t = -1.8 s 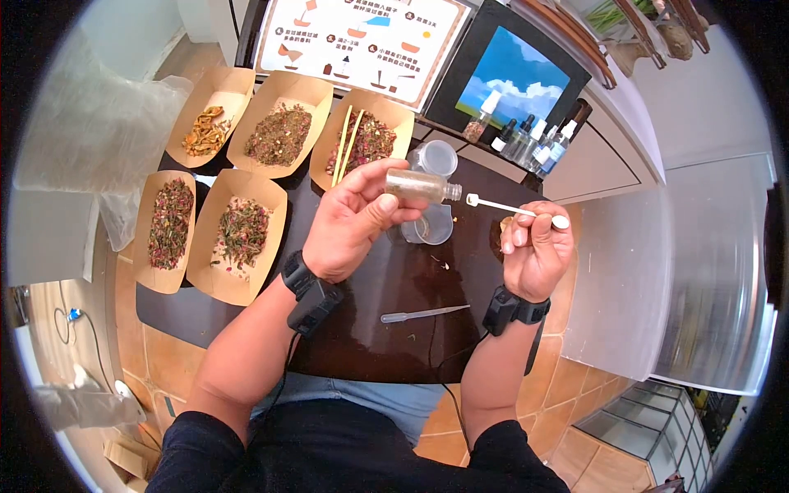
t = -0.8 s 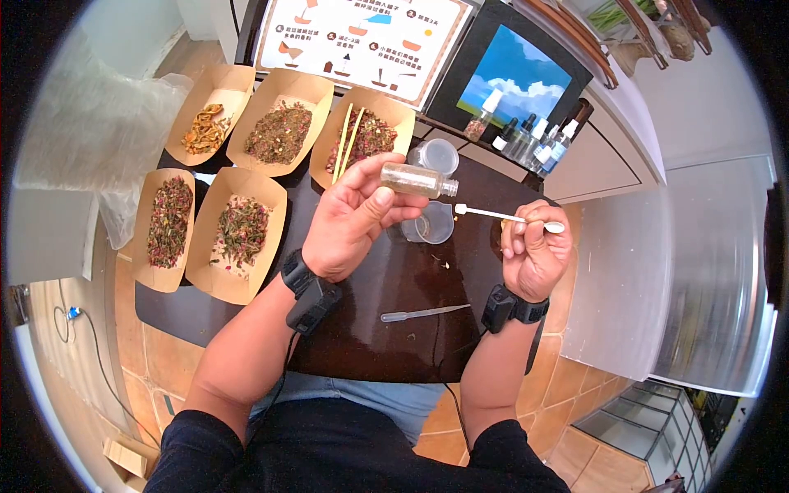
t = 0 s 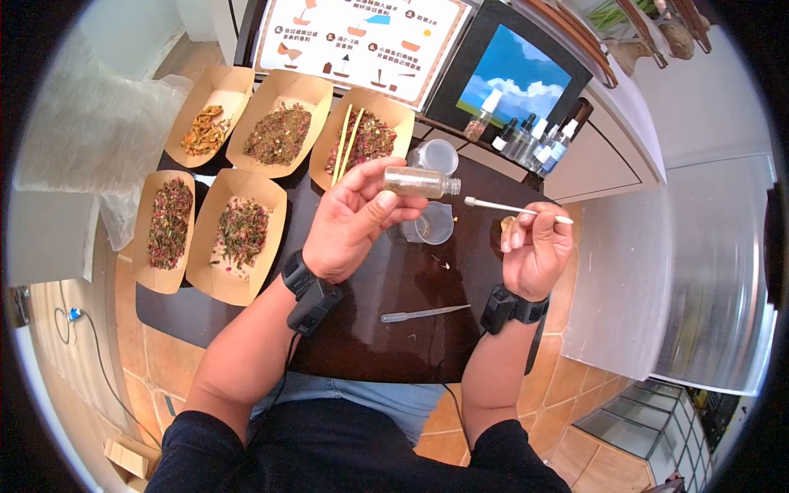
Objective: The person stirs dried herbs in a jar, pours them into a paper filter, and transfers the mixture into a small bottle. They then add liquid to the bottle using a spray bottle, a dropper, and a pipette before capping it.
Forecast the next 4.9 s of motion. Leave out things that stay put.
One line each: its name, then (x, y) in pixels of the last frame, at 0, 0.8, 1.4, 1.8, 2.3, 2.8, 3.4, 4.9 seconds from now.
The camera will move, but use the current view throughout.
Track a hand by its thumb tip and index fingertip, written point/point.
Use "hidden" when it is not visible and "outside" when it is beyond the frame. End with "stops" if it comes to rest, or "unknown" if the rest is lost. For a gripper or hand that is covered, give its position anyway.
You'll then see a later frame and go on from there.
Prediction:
brown-tinted clear bottle without cap: (420, 182) (418, 181) (419, 182) (418, 183) (406, 200) (413, 209) (407, 201) (506, 142)
white double-ended plastic spoon: (518, 211) (476, 219) (474, 220) (499, 215) (570, 234) (594, 292) (488, 313) (538, 133)
left hand: (393, 192)/(401, 158) (390, 189)/(399, 157) (391, 189)/(401, 156) (391, 191)/(400, 158) (382, 206)/(400, 184) (393, 222)/(397, 193) (369, 185)/(400, 182) (451, 297)/(433, 309)
right hand: (551, 216)/(538, 210) (483, 219)/(488, 205) (482, 216)/(486, 207) (524, 215)/(517, 209) (597, 225)/(575, 213) (611, 264)/(600, 256) (465, 315)/(473, 299) (503, 130)/(511, 135)

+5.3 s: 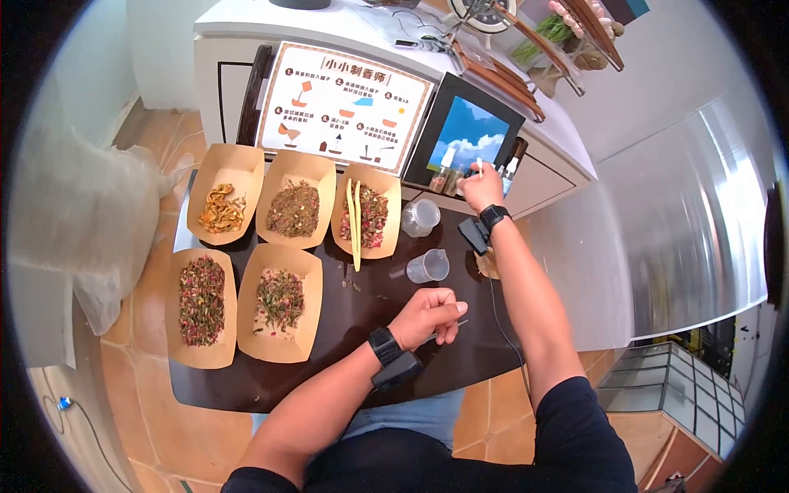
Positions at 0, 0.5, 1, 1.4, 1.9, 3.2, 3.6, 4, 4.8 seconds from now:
white double-ended plastic spoon: (480, 169) (521, 203) (576, 256) (543, 320) (581, 322) (584, 312) (544, 316) (519, 316) (520, 321)
clear spray bottle with dried herbs: (439, 180) (443, 178) (548, 229) (507, 303) (571, 289) (585, 278) (513, 288) (478, 302) (474, 302)
white spray cap: (448, 158) (451, 152) (579, 225) (537, 292) (597, 300) (607, 291) (549, 287) (509, 288) (506, 299)
left hand: (464, 302)/(447, 318) (461, 303)/(446, 316) (469, 315)/(466, 324) (464, 312)/(460, 323) (463, 308)/(460, 324) (454, 296)/(472, 310) (454, 291)/(467, 305) (461, 298)/(471, 304) (466, 318)/(469, 294)
right hand: (455, 179)/(470, 168) (435, 157)/(456, 168) (576, 224)/(570, 230) (559, 296)/(557, 292) (579, 301)/(575, 299) (570, 283)/(568, 278) (531, 287)/(521, 282) (511, 291)/(499, 287) (508, 293)/(500, 302)

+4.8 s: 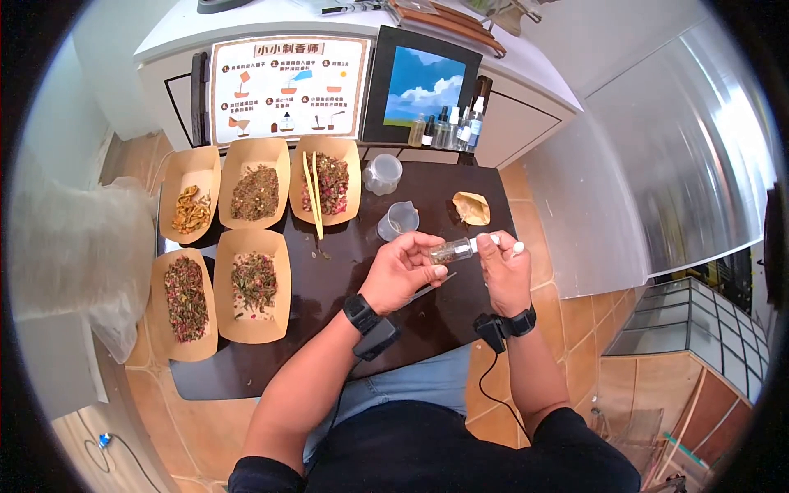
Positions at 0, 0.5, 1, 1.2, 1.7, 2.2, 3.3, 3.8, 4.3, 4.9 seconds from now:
white double-ended plastic spoon: (503, 265) (499, 267) (485, 280) (474, 286) (470, 281) (503, 285) (478, 278) (496, 283) (467, 279) (497, 271)
clear spray bottle with dried herbs: (451, 251) (450, 252) (437, 241) (432, 240) (443, 242) (528, 253) (469, 228) (506, 232) (443, 235) (506, 209)
white spray cap: (485, 243) (483, 247) (462, 259) (444, 265) (437, 269) (492, 254) (451, 255) (484, 255) (442, 265) (491, 237)
left hand: (441, 269)/(441, 243) (440, 271)/(440, 240) (430, 248)/(429, 216) (422, 238)/(429, 213) (428, 247)/(445, 227) (414, 242)/(441, 223) (431, 256)/(441, 240) (427, 256)/(439, 244) (430, 259)/(442, 237) (434, 259)/(440, 231)
right hand: (483, 236)/(477, 247) (484, 240)/(475, 246) (463, 260)/(459, 253) (442, 271)/(446, 260) (430, 275)/(432, 256) (487, 255)/(485, 240) (443, 260)/(447, 242) (478, 258)/(479, 248) (436, 271)/(432, 261) (488, 242)/(484, 235)

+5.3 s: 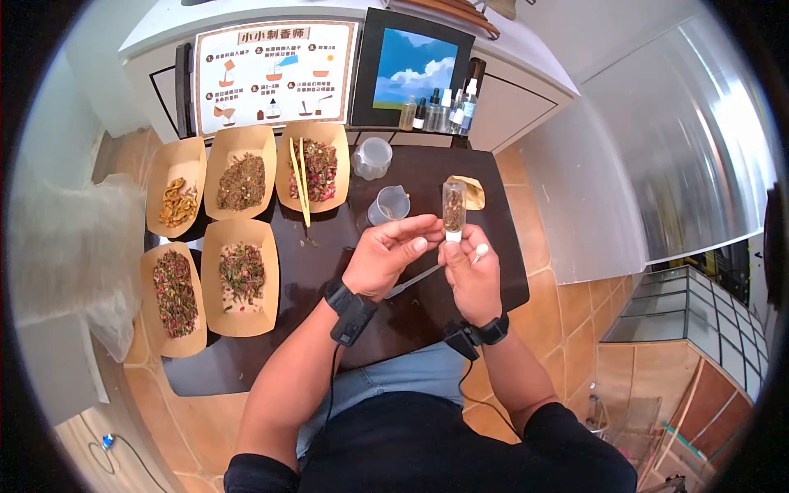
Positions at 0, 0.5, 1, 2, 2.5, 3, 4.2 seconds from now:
white double-ended plastic spoon: (472, 263) (477, 260) (469, 267) (500, 261) (501, 261) (493, 259) (488, 262)
clear spray bottle with dried herbs: (454, 206) (470, 197) (432, 215) (435, 227) (431, 229) (435, 236) (433, 236)
white spray cap: (452, 238) (464, 227) (445, 243) (471, 237) (469, 236) stops
right hand: (448, 242)/(443, 236) (466, 230)/(459, 229) (442, 248)/(436, 238) (465, 239)/(469, 226) stops

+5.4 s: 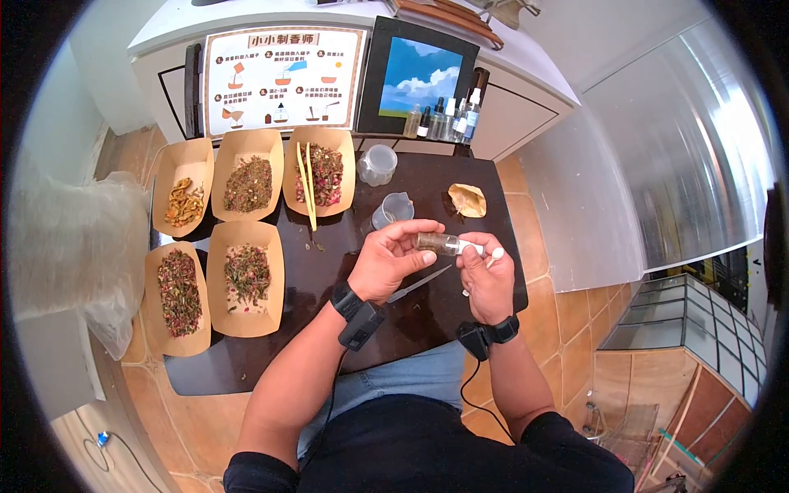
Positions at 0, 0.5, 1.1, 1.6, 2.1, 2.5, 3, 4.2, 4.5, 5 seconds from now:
right hand: (469, 244)/(461, 239) (469, 248)/(471, 234) (467, 253)/(470, 242) (450, 253)/(453, 240) (457, 254)/(460, 240) (457, 253)/(457, 243) (455, 256)/(465, 245) (455, 255)/(457, 248) (456, 253)/(460, 242) (462, 244)/(450, 253)

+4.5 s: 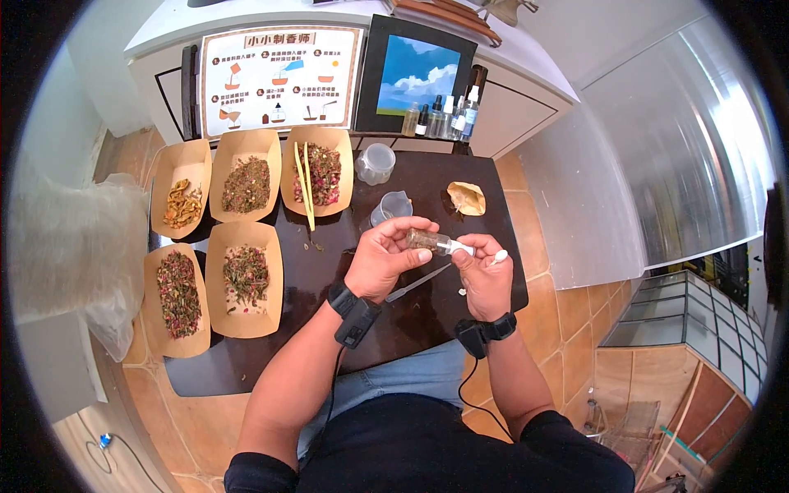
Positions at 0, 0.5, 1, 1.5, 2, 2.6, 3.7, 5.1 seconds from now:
white double-ended plastic spoon: (483, 272) (478, 273) (483, 265) (481, 268) (483, 268) (471, 251) (474, 232) (472, 243)
white spray cap: (461, 249) (453, 251) (464, 250) (458, 245) (463, 244) (458, 247) (456, 212) (456, 212)
left hand: (426, 255)/(426, 222) (428, 254)/(428, 223) (431, 250)/(432, 230) (426, 247)/(426, 225) (423, 243)/(423, 222) (415, 238)/(416, 216) (413, 237)/(414, 215) unknown
right hand: (455, 252)/(458, 241) (461, 243)/(449, 252) (454, 249)/(453, 240) (462, 245)/(463, 225) (452, 250)/(457, 236) (447, 250)/(454, 243) (445, 235)/(479, 208) (474, 246)/(472, 226)

